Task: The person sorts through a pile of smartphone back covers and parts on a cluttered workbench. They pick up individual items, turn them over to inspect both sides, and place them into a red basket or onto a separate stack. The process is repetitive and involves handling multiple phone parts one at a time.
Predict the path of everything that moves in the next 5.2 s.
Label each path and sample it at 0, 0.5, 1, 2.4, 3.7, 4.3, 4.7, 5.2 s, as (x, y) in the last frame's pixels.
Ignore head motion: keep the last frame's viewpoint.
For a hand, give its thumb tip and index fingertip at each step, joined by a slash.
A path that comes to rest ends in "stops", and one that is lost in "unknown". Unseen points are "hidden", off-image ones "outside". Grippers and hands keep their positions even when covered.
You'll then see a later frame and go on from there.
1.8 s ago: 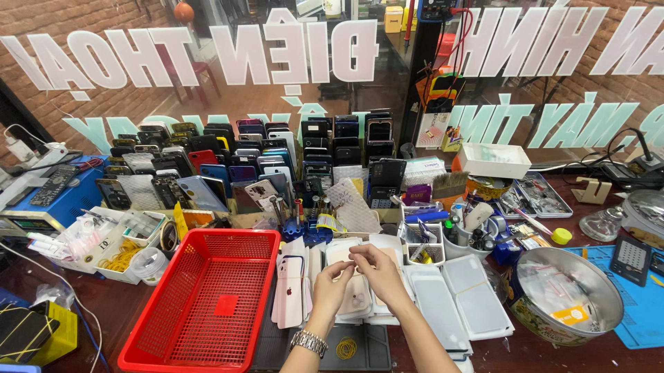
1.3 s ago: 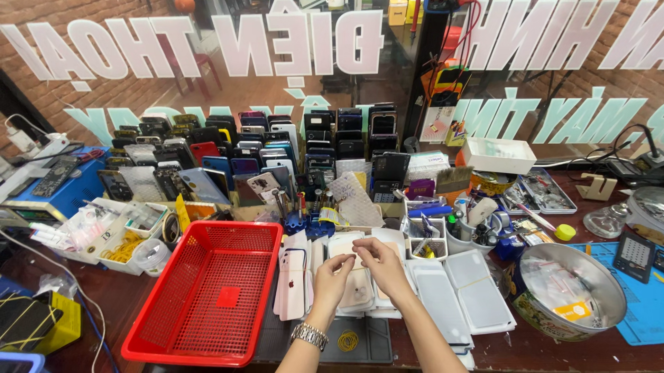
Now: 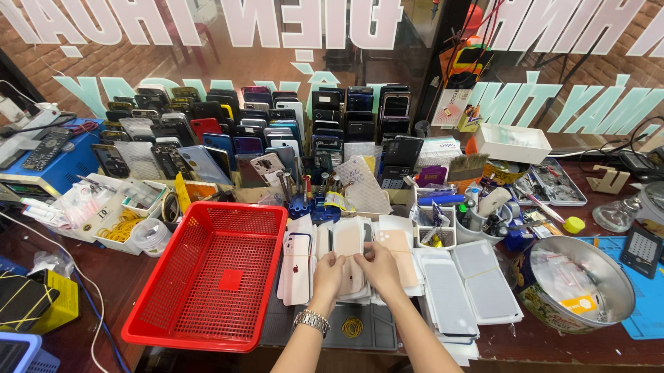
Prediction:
stack of sleeved phone back covers: (350, 254) (333, 254) (342, 274) (337, 260) (344, 255) (337, 251) (342, 250) (345, 255)
gold back cover with round hole: hidden hidden hidden hidden hidden (351, 256) (357, 254) (384, 248)
white back cover with round hole: hidden hidden hidden hidden (395, 233) (366, 247) (384, 241) (406, 234)
left hand: (342, 256)/(334, 253) (327, 249)/(339, 247) (343, 271)/(361, 280) (339, 255)/(339, 247) (351, 258)/(328, 249) (346, 262)/(344, 244) (348, 248)/(332, 244) (347, 258)/(328, 250)
right hand: (356, 256)/(366, 247) (351, 251)/(345, 237) (351, 265)/(351, 269) (347, 266)/(358, 250) (399, 241)/(396, 236) (366, 253)/(370, 250) (354, 262)/(360, 251) (389, 253)/(394, 246)

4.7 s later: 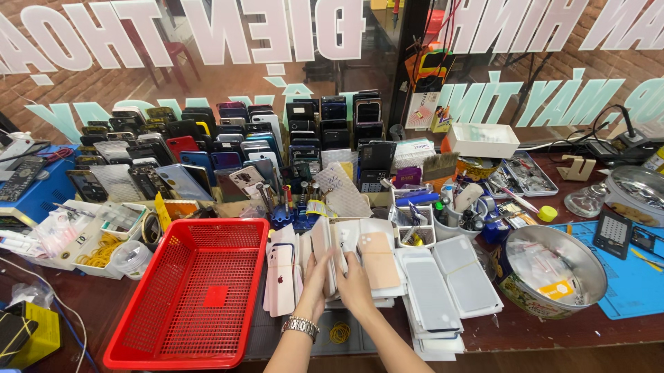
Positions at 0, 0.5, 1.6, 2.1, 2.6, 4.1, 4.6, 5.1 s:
stack of sleeved phone back covers: (324, 254) (328, 258) (307, 247) stops
gold back cover with round hole: (340, 257) (366, 249) (329, 272) (326, 274) (332, 267) (360, 259) (365, 249) (389, 255)
white back cover with round hole: (365, 242) (385, 233) (347, 261) (345, 263) hidden hidden (367, 273) (386, 285)
translucent sleeve with small label: hidden hidden (356, 233) (347, 237) (345, 233) hidden (342, 274) (334, 261)
left hand: (330, 251)/(316, 250) (331, 263)/(314, 257) (324, 265)/(320, 260) (326, 264)/(325, 256) (329, 257)/(327, 246) (351, 281)/(337, 255) (358, 266)/(354, 254) (337, 270)/(315, 245)
right hand: (337, 265)/(343, 254) (371, 253)/(376, 246) (363, 260)/(356, 247) (354, 261)/(353, 242) (347, 269)/(356, 248) (374, 256)/(388, 238) (370, 257)/(376, 258) (396, 260)/(399, 251)

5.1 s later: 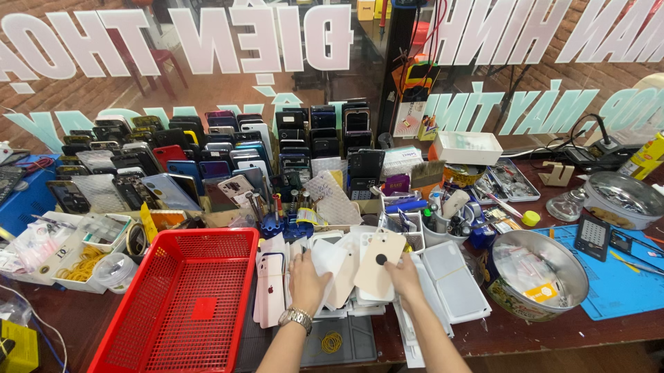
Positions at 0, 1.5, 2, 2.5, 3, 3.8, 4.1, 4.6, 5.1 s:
gold back cover with round hole: (381, 260) (377, 220) (345, 247) (325, 283) (293, 275) (312, 262) (251, 253) (234, 300) (226, 304)
white back cover with round hole: (378, 290) (383, 275) stops
translucent sleeve with small label: (326, 267) (336, 283) (331, 293) (324, 287) (293, 277) (312, 264) (252, 253) (234, 300) (226, 305)
left hand: (329, 277)/(307, 251) (337, 274)/(335, 271) (329, 272)/(335, 275) (320, 264)/(328, 265) (285, 271)/(286, 268) (296, 260)/(294, 252) (248, 262)/(245, 254) (224, 302)/(217, 294) (324, 253)/(324, 251)
right hand: (387, 265)/(390, 256) (385, 228)/(385, 218) (355, 247)/(358, 228) (335, 257)/(330, 247) (317, 280)/(320, 264) (318, 272)/(317, 261) (302, 267)/(299, 261) (294, 277)/(290, 274) (372, 258)/(389, 244)

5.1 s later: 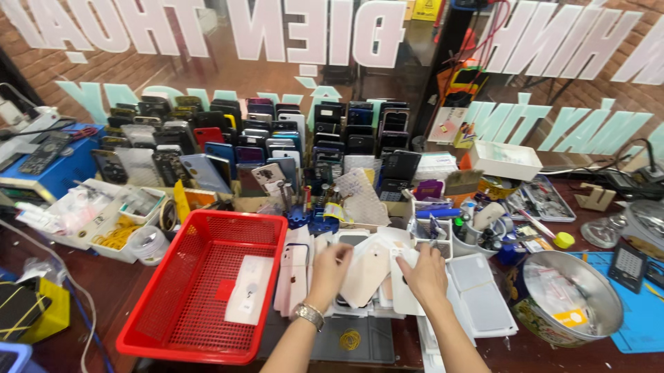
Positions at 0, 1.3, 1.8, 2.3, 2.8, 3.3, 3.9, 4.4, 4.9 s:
white back cover with round hole: (407, 282) (385, 273) (377, 269) (359, 250) (391, 225) (408, 208) (404, 203) (398, 204) (381, 213)
white sleeve with blue handwriting: hidden hidden (332, 237) (328, 237) (343, 255) (360, 269) (347, 265) stops
gold phone back cover: (365, 275) (365, 259) (364, 263) (363, 266) stops
left hand: (350, 251)/(350, 249) (362, 251)/(363, 251) (332, 241)/(330, 246) (329, 225)/(327, 224) (352, 234)/(349, 235) (375, 248)/(372, 247) (358, 248)/(356, 245) stops
right hand: (396, 261)/(416, 249) (391, 262)/(387, 255) (382, 259)/(380, 252) (364, 240)/(358, 231) (397, 221)/(399, 209) (415, 211)/(422, 196) (411, 205)/(415, 191) (407, 207)/(413, 192) (389, 213)/(394, 197)

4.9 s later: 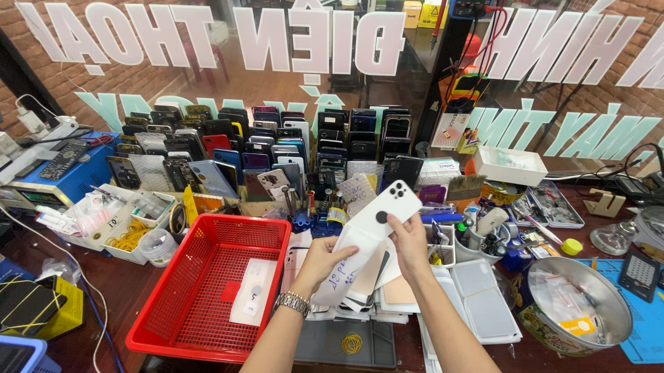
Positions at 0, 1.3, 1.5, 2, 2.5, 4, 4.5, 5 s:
white back cover with round hole: (382, 217) (258, 285) (255, 293) stops
white sleeve with blue handwriting: (343, 267) (258, 285) (255, 293) stops
gold phone back cover: (368, 275) (368, 275) (368, 275) (367, 258) (362, 252) (380, 205) (353, 208) (350, 217)
white sleeve with blue handwriting: hidden hidden hidden hidden (349, 272) (332, 263) (316, 269) (320, 279)
left hand: (356, 250)/(358, 249) (257, 267)/(247, 262) (259, 266)/(244, 258) (356, 267)/(351, 258) (343, 249)/(343, 246) (338, 261)/(338, 257) (324, 262)/(326, 258) (322, 258)/(330, 265)
right hand: (390, 217)/(395, 201) (347, 257)/(342, 250) (360, 253)/(360, 249) (363, 273)/(391, 245) (367, 256)/(367, 249) (384, 215)/(386, 210) (354, 218)/(360, 206) (354, 225)/(359, 207)

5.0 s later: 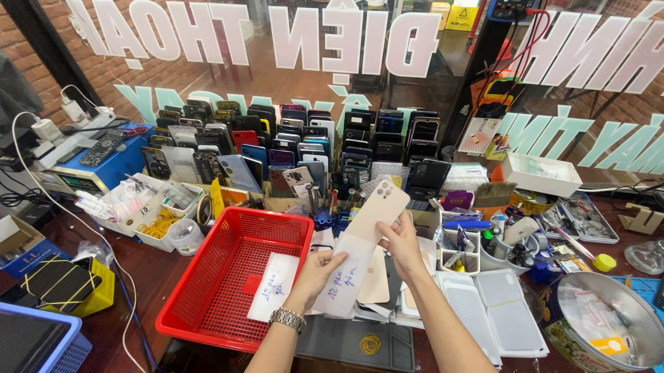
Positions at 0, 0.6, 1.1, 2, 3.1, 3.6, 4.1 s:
gold phone back cover: (376, 216) (358, 271) (260, 229) (272, 286) stops
white sleeve with blue handwriting: (343, 276) (357, 273) (260, 228) (272, 286) stops
gold phone back cover: (373, 278) (373, 278) (373, 278) (373, 271) (401, 265) (380, 271) (400, 231)
translucent white sleeve: hidden hidden hidden hidden (365, 243) (345, 257) (352, 272)
left hand: (345, 255)/(352, 262) (361, 245)/(367, 246) (257, 240)/(258, 232) (304, 233)/(303, 231) (354, 245)/(349, 242) (339, 240)/(345, 239) (362, 261)/(356, 260)
right hand: (379, 224)/(384, 206) (370, 246)/(366, 235) (386, 244)/(388, 236) (377, 269)/(389, 248) (407, 263)/(399, 259) (373, 267)/(376, 256) (404, 232)/(404, 226)

